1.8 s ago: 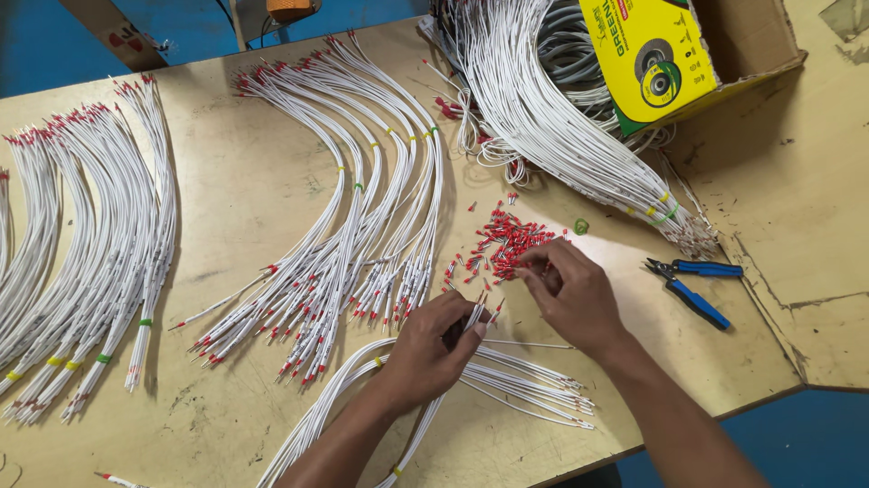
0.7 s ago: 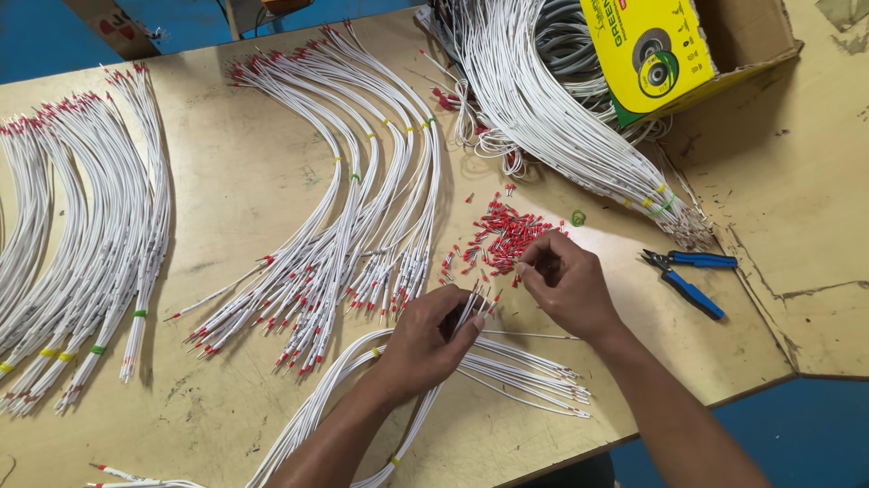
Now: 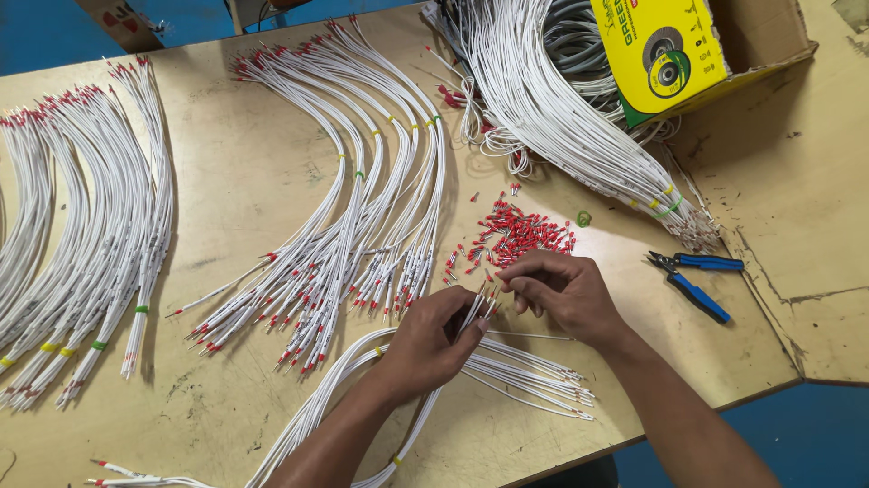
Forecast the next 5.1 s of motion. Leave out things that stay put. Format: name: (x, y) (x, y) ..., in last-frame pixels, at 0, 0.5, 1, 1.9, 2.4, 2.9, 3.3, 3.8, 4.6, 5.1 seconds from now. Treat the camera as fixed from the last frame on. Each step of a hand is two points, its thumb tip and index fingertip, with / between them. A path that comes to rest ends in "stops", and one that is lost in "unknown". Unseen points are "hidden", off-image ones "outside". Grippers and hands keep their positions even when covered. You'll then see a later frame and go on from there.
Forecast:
small red ferrule: hidden hidden hidden hidden hidden (526, 261) (502, 272) (498, 277) (494, 289) (494, 298)
right hand: (515, 285)/(504, 276) (511, 291)/(504, 283) (508, 297)/(500, 284) (525, 271)/(530, 264) (527, 271)/(534, 267) (530, 267)/(535, 261) (527, 280)/(518, 266) (521, 278)/(515, 272) (514, 291)/(505, 281) (509, 299)/(502, 290)

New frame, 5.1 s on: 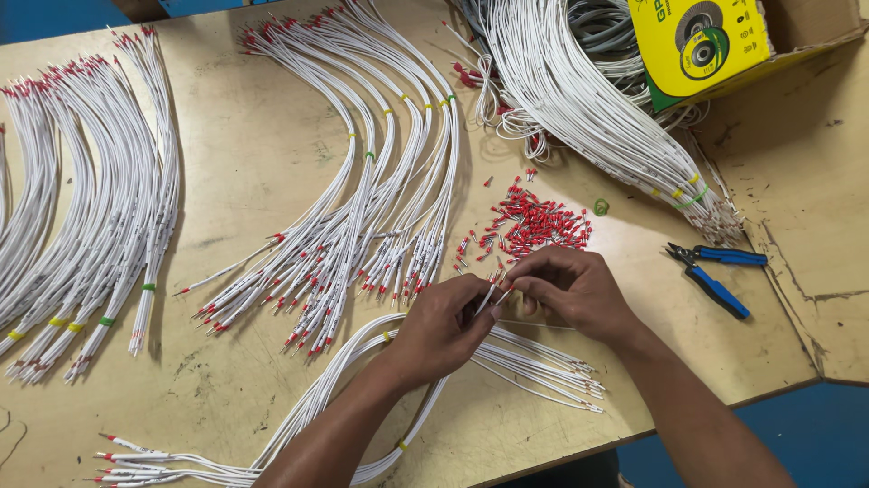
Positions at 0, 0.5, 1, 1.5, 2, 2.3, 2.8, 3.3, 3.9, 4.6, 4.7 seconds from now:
white wire bundle with yellow band: (402, 445) (402, 446) (399, 447) (399, 447) (400, 446) (399, 446) (400, 446) (400, 445) (401, 451) (460, 367) (464, 365)
small red ferrule: hidden hidden hidden hidden hidden hidden hidden hidden (520, 275) (526, 313) (528, 314)
left hand: (497, 313)/(493, 302) (495, 311)/(491, 303) (485, 310)/(477, 304) (471, 308)/(466, 309) (487, 304)/(479, 304) (482, 296)/(481, 294) (485, 298)/(480, 293) (483, 308)/(485, 298) (493, 324)/(495, 311) (499, 340)/(496, 330) (498, 340)/(499, 328)
right hand: (520, 287)/(513, 277) (518, 277)/(513, 262) (532, 260)/(538, 251) (531, 265)/(539, 260) (534, 267)/(541, 263) (540, 267)/(540, 258) (527, 280)/(541, 270) (537, 273)/(541, 265) (538, 268)/(536, 266) (538, 304)/(538, 300) (540, 306)/(538, 301)

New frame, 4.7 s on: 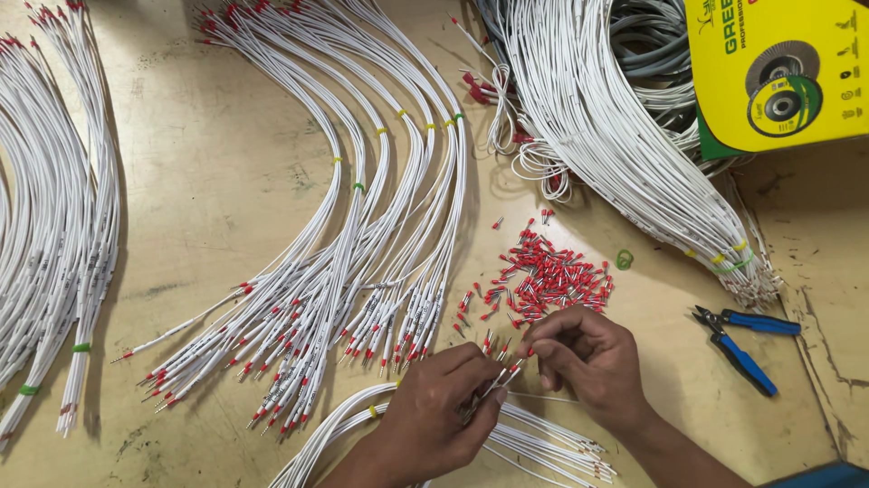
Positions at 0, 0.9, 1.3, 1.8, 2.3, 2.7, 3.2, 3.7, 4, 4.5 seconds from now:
white wire bundle with yellow band: (459, 423) outside outside outside outside outside outside (399, 485) (406, 484) (373, 469)
small red ferrule: (528, 352) (502, 339) hidden hidden hidden hidden hidden hidden hidden hidden
small red ferrule: hidden hidden hidden hidden hidden (515, 305) (509, 313) (493, 315) hidden hidden
left hand: (498, 394)/(500, 382) (494, 375)/(503, 357) (486, 359)/(493, 348) (488, 351)/(485, 341) (495, 355)/(492, 346) (501, 357)/(496, 347) (499, 358)/(495, 346) (488, 352)/(488, 341) (484, 342)/(478, 331) (414, 441)/(382, 424)
right hand: (542, 345)/(540, 337) (520, 344)/(516, 319) (572, 319)/(581, 313) (575, 337)/(584, 333) (544, 306)/(539, 286) (531, 309)/(527, 299) (528, 314)/(524, 307) (504, 326)/(502, 313) (505, 311)/(504, 296) (555, 301)/(563, 274)

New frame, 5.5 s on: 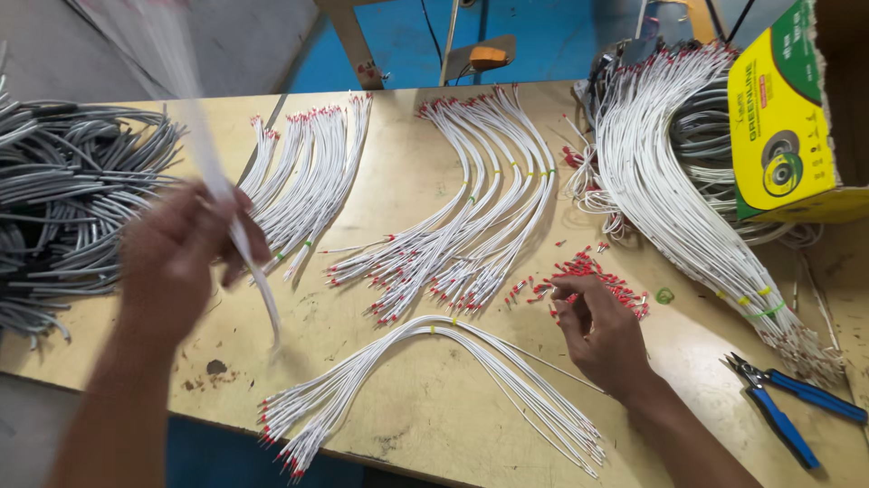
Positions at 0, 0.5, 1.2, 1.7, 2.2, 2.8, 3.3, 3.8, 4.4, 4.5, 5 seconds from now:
white wire bundle with yellow band: (217, 190) (309, 90) (455, 162) (463, 165) stops
white wire bundle with yellow band: (432, 329) (432, 329) (432, 329) (432, 329) (432, 329) (453, 324) (400, 421) (489, 382) (484, 374) (482, 381) (486, 391)
left hand: (225, 200)/(245, 209) (290, 8)/(300, 33) (454, 116)/(456, 128) (440, 143)/(437, 162) (437, 319)/(430, 314) (428, 328)/(426, 319) (369, 450)/(355, 440) (513, 393)/(515, 353) (544, 346)/(553, 359) (547, 348)/(557, 362) (557, 368)/(566, 377)
right hand: (556, 303)/(557, 284) (555, 308)/(554, 288) (553, 334)/(552, 313) (558, 329)/(556, 311) (538, 348)/(543, 328) (568, 350)/(576, 358) (586, 367)/(588, 369) (547, 350)/(546, 351) (586, 329)/(574, 328) (592, 333)/(579, 330) (582, 360)/(582, 357)

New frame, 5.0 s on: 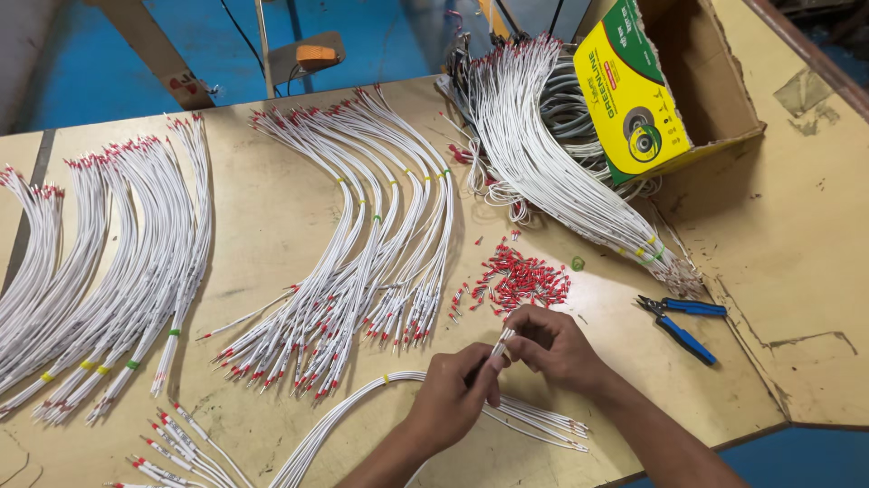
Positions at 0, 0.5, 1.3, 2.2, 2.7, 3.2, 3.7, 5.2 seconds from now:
white wire bundle with yellow band: (455, 420) (452, 426) (450, 432) (450, 430) (452, 424) (452, 426) (453, 444) (460, 435)
left hand: (498, 360)/(505, 364) (492, 362)/(503, 372) (492, 361)/(499, 378) (496, 365)/(496, 378) (498, 370)/(494, 381) (491, 372)/(490, 378) (496, 396)/(496, 402) (504, 382)/(503, 394)
right hand: (510, 343)/(508, 339) (505, 349)/(503, 350) (500, 355)/(501, 354) (541, 318)/(510, 333) (511, 345)/(513, 354) (509, 342)/(515, 352) (600, 278)/(606, 305) (517, 369)/(522, 371)

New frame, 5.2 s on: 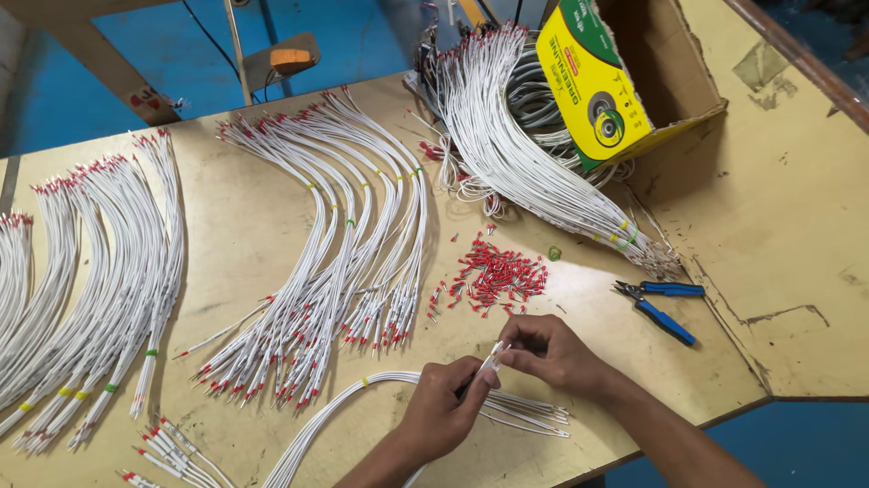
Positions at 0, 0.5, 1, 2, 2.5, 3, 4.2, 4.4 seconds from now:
right hand: (504, 360)/(509, 362) (509, 355)/(513, 354) (526, 341)/(530, 342) (534, 328)/(541, 335) (526, 342)/(518, 344) (512, 365)/(522, 365) (511, 371)/(523, 373) (564, 298)/(561, 309)

